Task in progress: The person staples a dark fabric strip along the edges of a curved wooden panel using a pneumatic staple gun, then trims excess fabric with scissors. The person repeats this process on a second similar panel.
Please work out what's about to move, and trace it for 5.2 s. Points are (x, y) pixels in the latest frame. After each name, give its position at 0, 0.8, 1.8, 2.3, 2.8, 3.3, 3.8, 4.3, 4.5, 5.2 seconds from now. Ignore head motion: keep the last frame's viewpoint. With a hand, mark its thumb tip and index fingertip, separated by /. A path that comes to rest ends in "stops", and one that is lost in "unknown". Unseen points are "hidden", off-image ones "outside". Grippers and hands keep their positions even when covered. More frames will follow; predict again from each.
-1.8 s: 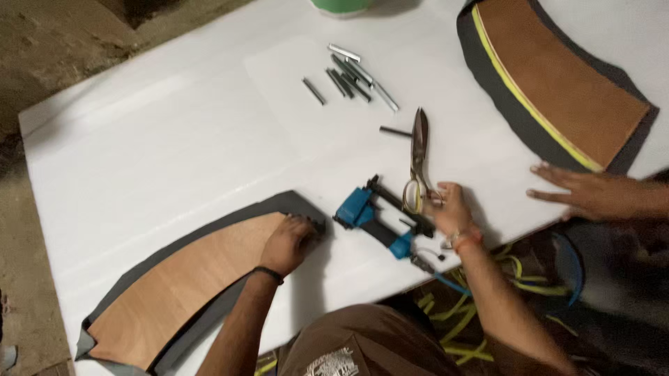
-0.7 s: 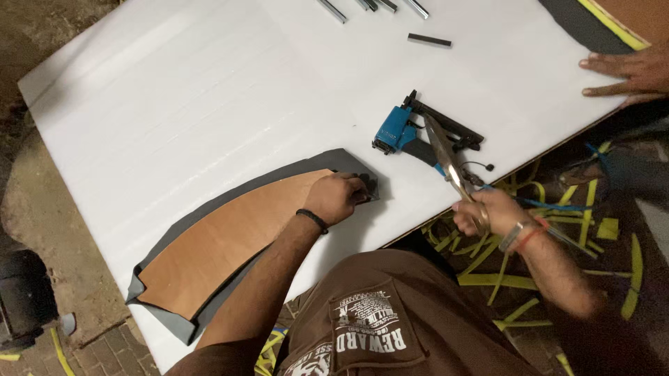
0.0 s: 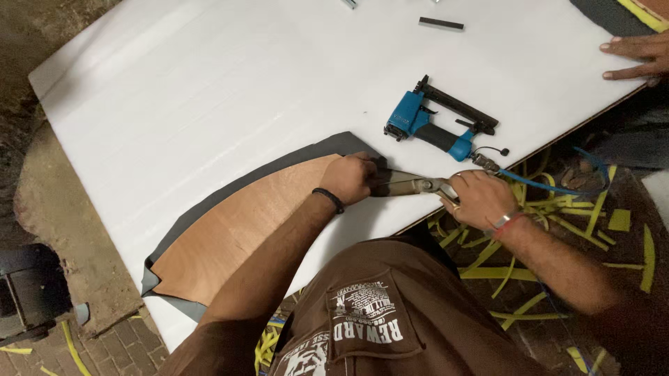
curved wooden panel with dark fabric: (249, 221) (238, 219) (240, 219) (226, 225) (244, 232) (228, 223) (224, 218) (212, 234) (208, 239) (213, 229)
large scissors with brass handles: (420, 186) (411, 187) (443, 195) (406, 178) (409, 151) (391, 159) stops
blue pneumatic staple gun: (437, 120) (437, 120) (437, 120) (437, 120) (437, 120) (437, 120) (437, 120) (437, 120) (437, 120) (378, 151)
left hand: (368, 182)/(373, 175) (372, 181)/(375, 180) (361, 213)/(358, 159) (324, 161)/(296, 121) (288, 136)/(282, 146) (307, 130)/(309, 142) (306, 134)/(309, 138) (317, 158)/(290, 144) (313, 156)/(284, 144) (317, 167)/(302, 144)
right hand: (446, 200)/(458, 183) (432, 197)/(441, 180) (445, 227)/(457, 234) (407, 205)/(417, 220) (414, 188)/(427, 179) (335, 137)/(349, 111) (327, 148)/(337, 146) (337, 179)/(333, 171) (336, 177)/(328, 167) (390, 168)/(402, 160)

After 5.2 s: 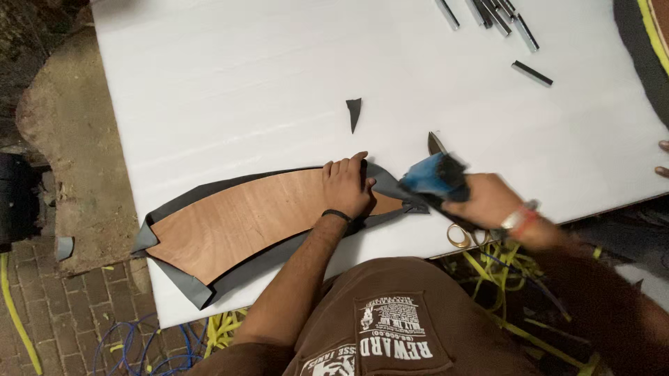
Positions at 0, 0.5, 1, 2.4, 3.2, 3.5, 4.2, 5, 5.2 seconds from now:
curved wooden panel with dark fabric: (270, 214) (270, 214) (266, 216) (276, 230) (283, 209) stops
blue pneumatic staple gun: (444, 186) (452, 173) (507, 158) (510, 165) (572, 163) (599, 158) (602, 167) (547, 147) (524, 143)
strip of metal staples: (532, 73) (532, 73) (532, 73) (532, 73) (532, 73) (532, 73) (586, 107) hidden hidden
left hand: (371, 180)/(364, 153) (371, 181)/(361, 153) (366, 182)/(361, 160) (363, 197)/(356, 179) (530, 177)/(527, 134) (558, 167)/(544, 140) (573, 128)/(560, 115) (478, 144)/(482, 134) (423, 156)/(438, 159)
right hand: (448, 205)/(460, 201) (449, 190)/(465, 182) (496, 175)/(512, 162) (502, 188)/(513, 172) (561, 157)/(556, 159) (600, 151)/(580, 141) (613, 172)/(581, 154) (561, 149)/(534, 130) (522, 145)/(509, 126)

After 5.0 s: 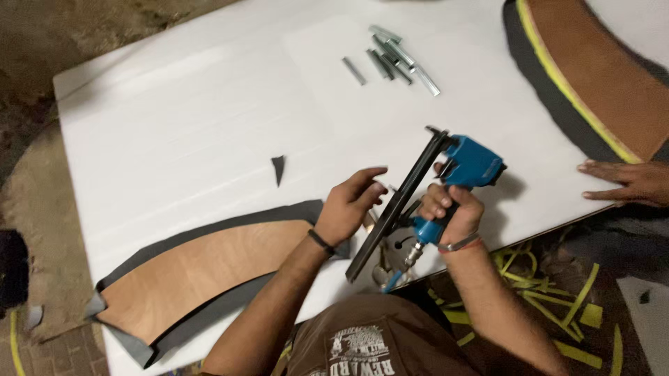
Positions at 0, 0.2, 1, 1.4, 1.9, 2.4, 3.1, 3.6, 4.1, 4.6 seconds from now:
curved wooden panel with dark fabric: (207, 269) (207, 269) (205, 265) (209, 267) (204, 260) (192, 266) (202, 270) (197, 270) (198, 271) (199, 261)
blue pneumatic staple gun: (444, 186) (420, 185) (390, 163) (391, 176) (391, 176) (391, 176) (393, 167) (338, 230) (422, 184) (422, 204)
left hand: (378, 190)/(385, 178) (333, 204)/(352, 204) (294, 210)/(294, 208) (300, 211)/(288, 193) (297, 213)/(285, 189) (298, 214)/(287, 206) (309, 220)/(298, 212) (304, 220)/(298, 212) (298, 223)/(289, 209) (325, 235)/(327, 229)
right hand: (455, 187)/(436, 169) (420, 186)/(412, 168) (378, 178)/(385, 145) (325, 214)/(336, 209) (324, 216)/(332, 216) (312, 243)/(312, 243) (383, 192)/(400, 151) (344, 249)/(357, 244) (416, 206)/(431, 186) (346, 248)/(348, 238)

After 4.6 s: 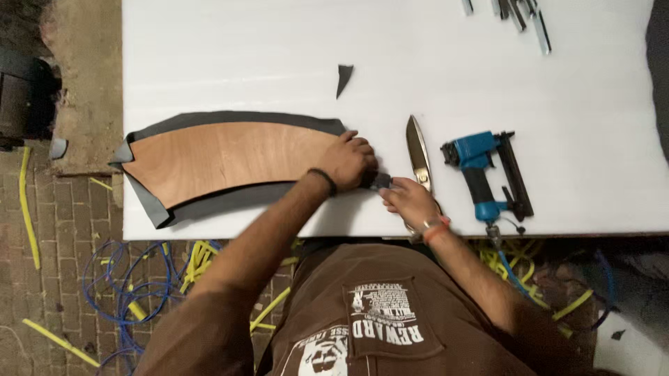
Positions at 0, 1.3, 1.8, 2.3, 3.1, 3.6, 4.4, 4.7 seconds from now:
curved wooden panel with dark fabric: (240, 154) (207, 39) (350, 101) (311, 93) (306, 95) (317, 95) (329, 116) (336, 118)
large scissors with brass handles: (422, 174) (438, 186) (463, 191) (319, 157) (274, 162) (299, 172) (244, 209) (252, 209)
left hand: (368, 173)/(372, 167) outside (212, 140)/(218, 146) (211, 156)/(204, 152) (212, 169)/(207, 162) (209, 165)/(211, 169) (219, 188)/(224, 191) (222, 191)/(228, 194)
right hand: (384, 192)/(388, 185) (429, 223)/(444, 199) (448, 221)/(459, 220) (340, 159)/(357, 165) (292, 168)/(311, 172) (325, 181)/(346, 186) (257, 229)/(259, 244) (262, 238)/(276, 246)

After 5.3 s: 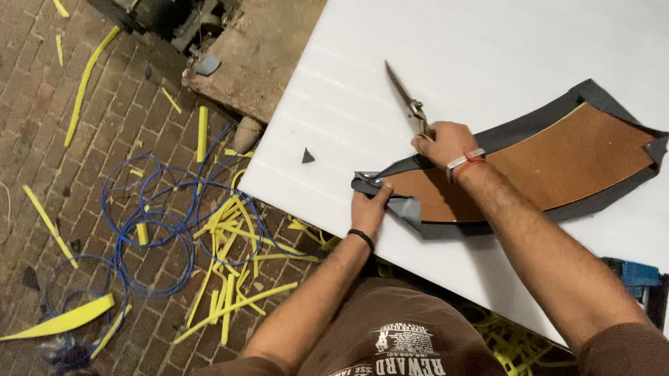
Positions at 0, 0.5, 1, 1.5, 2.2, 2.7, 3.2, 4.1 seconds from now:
curved wooden panel with dark fabric: (517, 175) (469, 106) (404, 176) (388, 197) (394, 208) (395, 209) (399, 210) (394, 213)
large scissors with brass handles: (415, 109) (417, 120) (419, 134) stops
blue pneumatic staple gun: (638, 284) (638, 284) (638, 284) (638, 284) (638, 284) (638, 284) (638, 284) (601, 338)
left hand: (390, 185)/(387, 184) outside (576, 225)/(578, 219) (514, 251)/(507, 248) (516, 263)/(513, 257) (520, 270)/(514, 263) (513, 270)/(525, 275) (497, 276)/(507, 274)
right hand: (414, 144)/(430, 142) (472, 103)/(492, 85) (491, 227)/(495, 220) (515, 276)/(499, 270) (516, 277)/(500, 271) (506, 274)/(501, 266) (490, 281)/(498, 272) (543, 325)/(540, 329)

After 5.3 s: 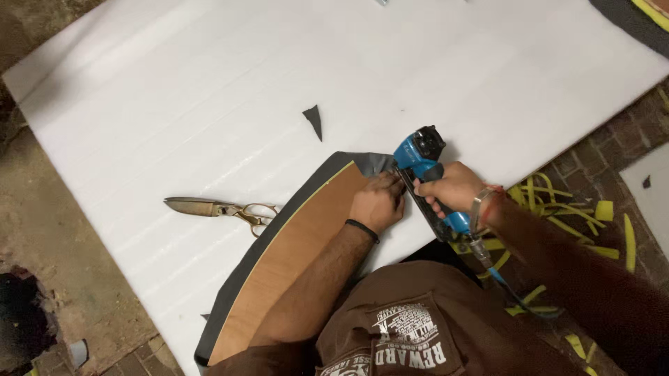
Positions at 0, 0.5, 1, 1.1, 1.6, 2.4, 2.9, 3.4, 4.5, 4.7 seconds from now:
curved wooden panel with dark fabric: (293, 253) (289, 255) (290, 246) (289, 246) (234, 272) (241, 271) (234, 278) (235, 283) (233, 288) (231, 289)
large scissors with brass handles: (223, 209) (223, 209) (223, 209) (223, 209) (223, 209) (270, 153) (416, 141) (375, 161) (374, 171) (381, 165)
blue pneumatic staple gun: (429, 180) (422, 172) (471, 92) (469, 90) (465, 95) stops
left hand: (399, 196)/(403, 183) (389, 202)/(392, 194) (402, 169)/(384, 148) (394, 155)/(389, 144) (365, 209)/(365, 200) (349, 188)/(351, 182) (328, 173)/(328, 163) (332, 173)/(335, 168) (336, 182)/(336, 173) (269, 204)/(260, 202)
right hand: (418, 191)/(419, 191) (411, 182)/(412, 181) (456, 121)/(455, 80) (453, 124)/(452, 86) (314, 168)/(303, 162) (299, 158)/(305, 139) (434, 168)/(446, 140) (396, 166)/(403, 141) (391, 175)/(401, 158) (403, 182)/(419, 173)

